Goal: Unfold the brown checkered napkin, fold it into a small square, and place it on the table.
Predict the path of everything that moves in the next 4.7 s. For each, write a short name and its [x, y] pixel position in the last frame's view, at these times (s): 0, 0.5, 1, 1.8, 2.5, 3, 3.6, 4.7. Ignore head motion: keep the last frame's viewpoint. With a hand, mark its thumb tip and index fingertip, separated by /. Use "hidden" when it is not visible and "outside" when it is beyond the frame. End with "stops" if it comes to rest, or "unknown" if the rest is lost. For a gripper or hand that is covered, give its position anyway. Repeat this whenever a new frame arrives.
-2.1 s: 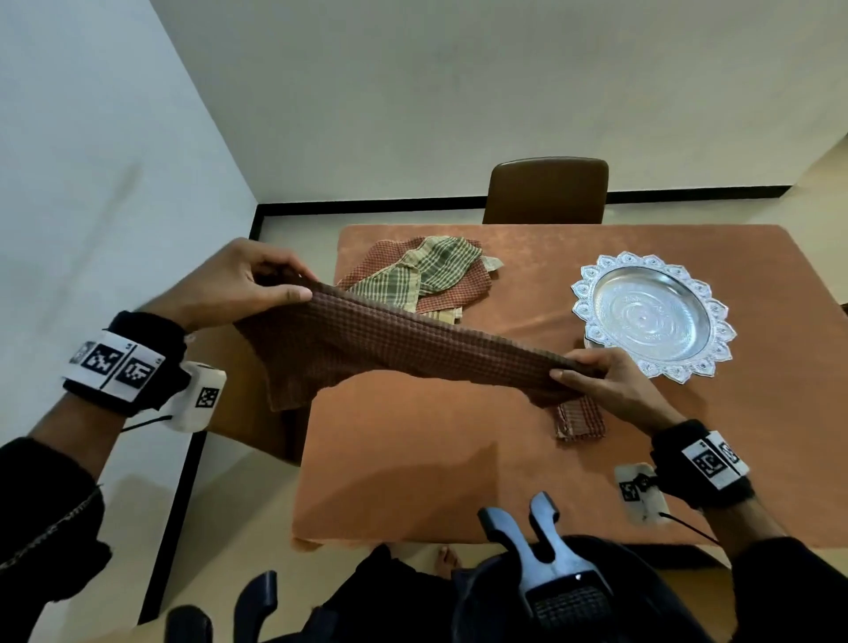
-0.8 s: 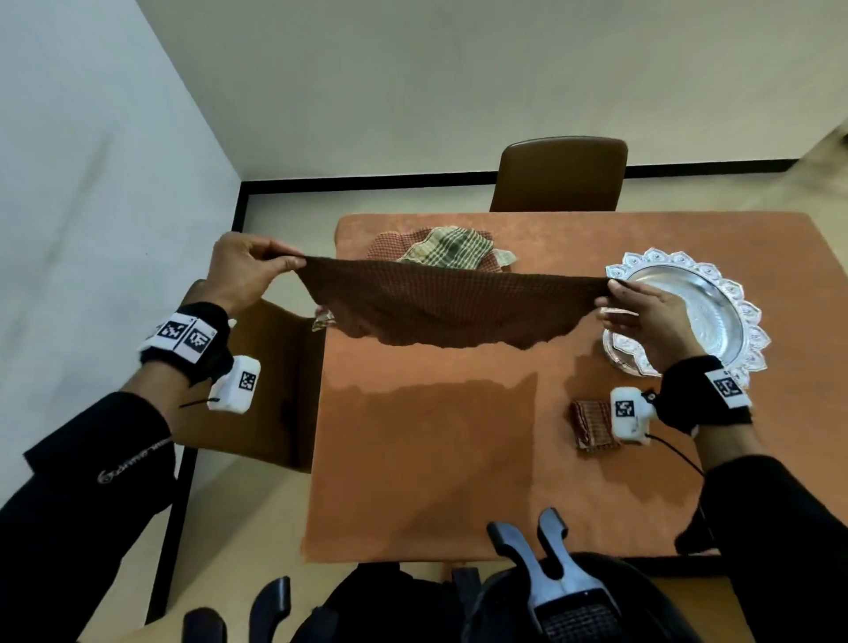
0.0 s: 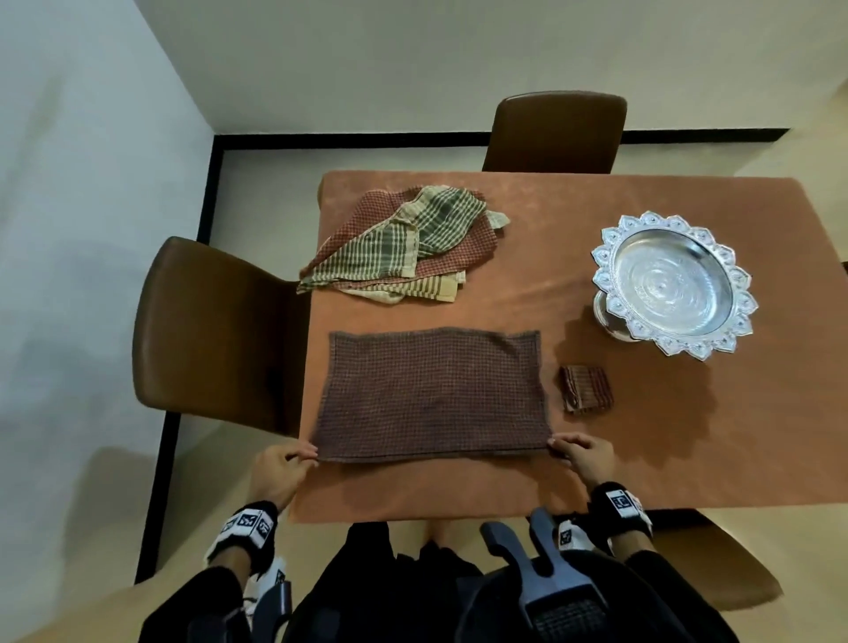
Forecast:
brown checkered napkin: [435, 395] [434, 391] [433, 396] [427, 395] [430, 394] [428, 394] [430, 396] [434, 414]
left hand: [311, 468]/[318, 464] [299, 458]/[306, 451] [330, 441]/[328, 442] [368, 365]/[344, 339] [428, 407]/[415, 371] [383, 405]/[362, 372] [369, 417]/[348, 384] [324, 378]/[327, 371]
right hand: [550, 448]/[550, 446] [566, 447]/[566, 445] [548, 412]/[558, 408] [498, 355]/[524, 334] [443, 393]/[465, 361] [491, 394]/[519, 367] [506, 410]/[532, 380] [564, 380]/[561, 373]

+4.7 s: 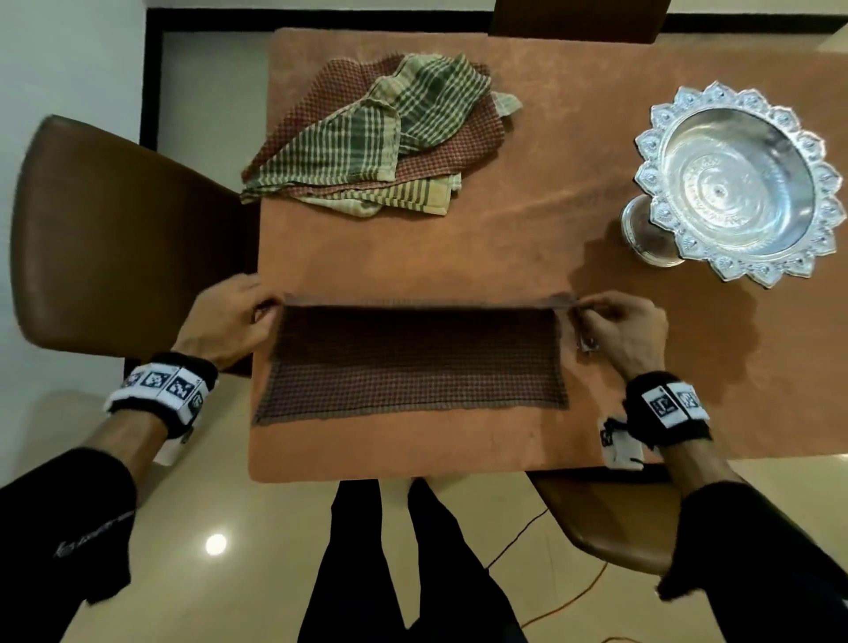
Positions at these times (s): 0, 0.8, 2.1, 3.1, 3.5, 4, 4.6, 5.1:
brown checkered napkin: [417, 355] [422, 373] [414, 373] [404, 373] [420, 369] [405, 363] [421, 361] [476, 367]
left hand: [273, 310]/[276, 302] [268, 421]/[271, 418] [372, 378]/[345, 334] [285, 358]/[281, 340] [276, 354]/[274, 349] [278, 355]/[281, 339] [301, 348]/[312, 346] [413, 338]/[418, 340]
right hand: [583, 312]/[580, 304] [574, 398]/[574, 393] [489, 354]/[522, 321] [458, 344]/[457, 331] [364, 360]/[365, 347] [277, 380]/[302, 383] [293, 382]/[300, 379] [427, 400]/[429, 405]

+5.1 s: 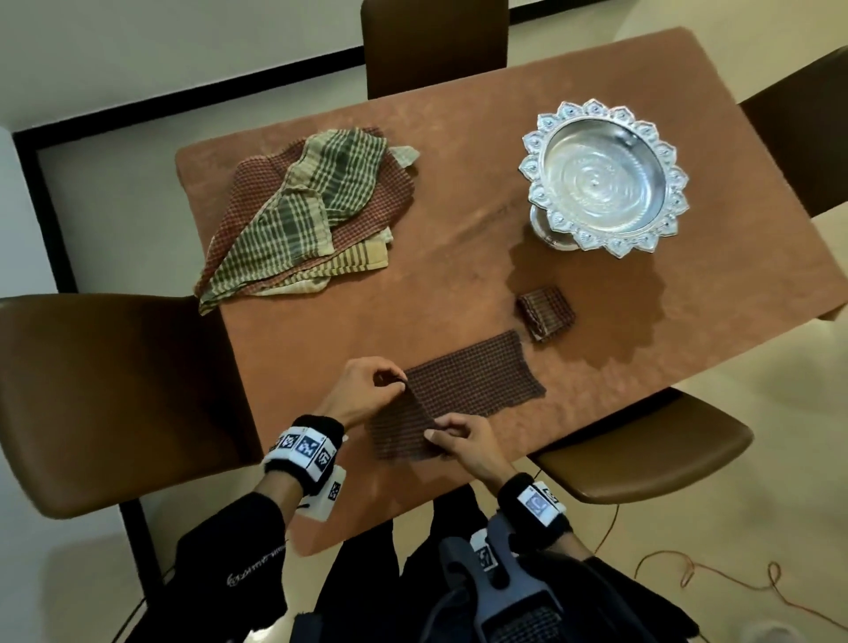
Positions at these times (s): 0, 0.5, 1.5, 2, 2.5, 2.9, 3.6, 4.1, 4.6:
brown checkered napkin: [457, 391] [495, 380] [489, 375] [466, 385] [469, 385] [471, 375] [502, 369] [506, 361] [510, 367]
left hand: [399, 386]/[404, 386] [509, 334]/[503, 336] [482, 332]/[474, 318] [458, 398]/[424, 363] [418, 402]/[388, 386] [423, 394]/[415, 398] [458, 367]/[463, 352] [489, 338]/[503, 336] [508, 331]/[517, 324]
right hand: [427, 432]/[431, 436] [528, 387]/[527, 384] [523, 374]/[530, 355] [485, 372]/[492, 333] [504, 356]/[503, 332] [470, 390]/[465, 380] [472, 398]/[470, 390] [505, 376]/[498, 364] [532, 382]/[536, 380]

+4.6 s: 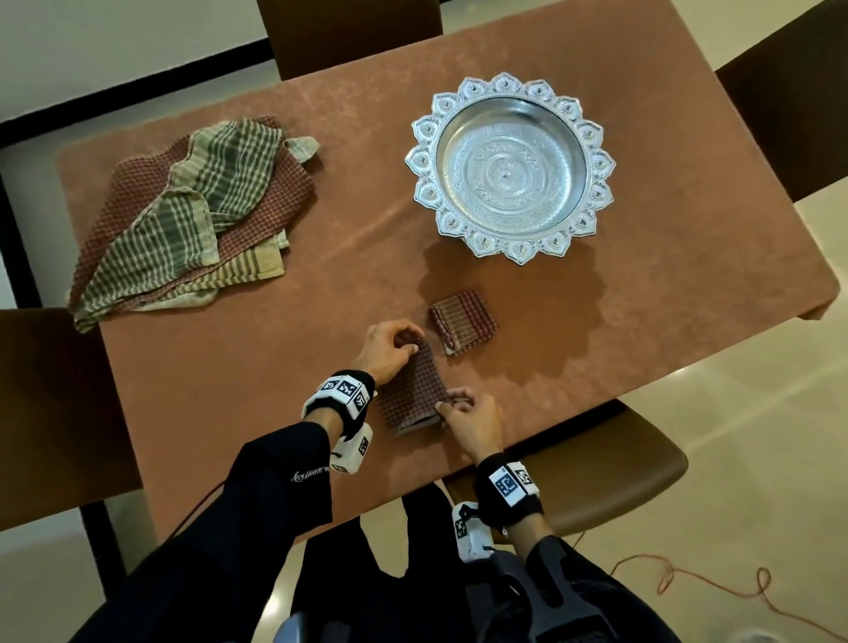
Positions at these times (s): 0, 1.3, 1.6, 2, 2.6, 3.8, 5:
brown checkered napkin: [413, 388] [373, 388] [371, 389] [384, 389] [395, 399] [339, 528] outside
left hand: [413, 348]/[422, 341] [411, 438]/[382, 393] [402, 439]/[372, 397] [385, 399]/[372, 397] [405, 396]/[401, 403] [355, 419]/[361, 412] [671, 370]/[661, 363]
right hand: [438, 405]/[444, 403] [401, 383]/[408, 339] [404, 378]/[414, 335] [425, 392]/[439, 379] [438, 386]/[442, 381] [413, 440]/[408, 440] [722, 427]/[704, 419]

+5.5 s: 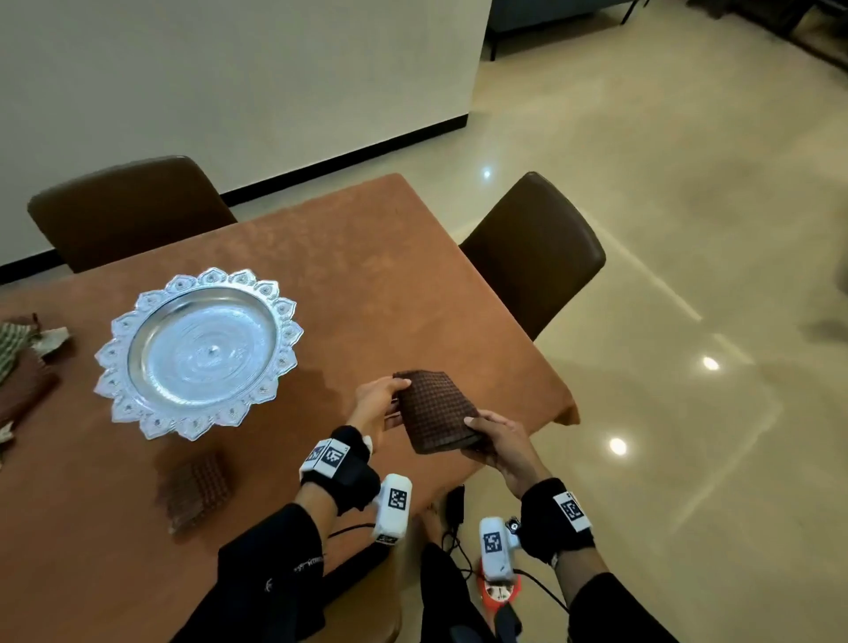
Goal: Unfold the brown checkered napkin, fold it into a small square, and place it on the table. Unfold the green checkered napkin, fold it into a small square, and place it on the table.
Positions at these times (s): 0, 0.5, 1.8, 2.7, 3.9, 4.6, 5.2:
brown checkered napkin: [436, 411] [456, 343] [444, 362] [435, 367] stops
green checkered napkin: [12, 345] [12, 345] [12, 345] [12, 345] outside outside outside
left hand: [406, 386]/[410, 382] [431, 319]/[432, 325] [409, 366]/[403, 355] outside outside outside unknown
right hand: [467, 422]/[462, 419] [478, 350]/[479, 347] [473, 370]/[485, 376] outside outside outside outside

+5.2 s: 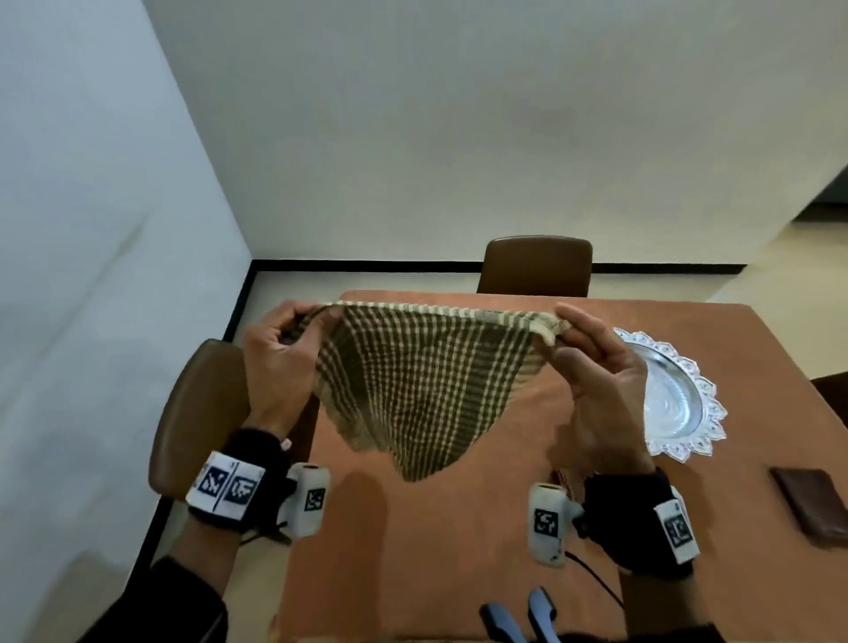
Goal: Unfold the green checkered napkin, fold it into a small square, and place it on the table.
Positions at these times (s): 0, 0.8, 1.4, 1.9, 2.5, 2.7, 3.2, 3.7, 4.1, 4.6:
green checkered napkin: [427, 378] [459, 465] [379, 401] [371, 392] [399, 427] [415, 449] [424, 405] [428, 363] [422, 491] [424, 508]
left hand: [332, 313]/[332, 314] [456, 391]/[470, 383] [355, 259]/[361, 261] [206, 283]/[220, 281] [211, 352]/[222, 354] [229, 374]/[236, 368] [286, 323]/[291, 323] [287, 359]/[295, 358] [297, 548]/[298, 551] [278, 598]/[291, 580]
right hand: [555, 345]/[561, 312] [475, 384]/[476, 378] [441, 511]/[449, 521] [532, 482]/[533, 476] [566, 471]/[563, 462] [577, 471]/[575, 461] [570, 386]/[575, 382] [596, 376]/[590, 375] [552, 550]/[552, 552] [560, 583]/[558, 581]

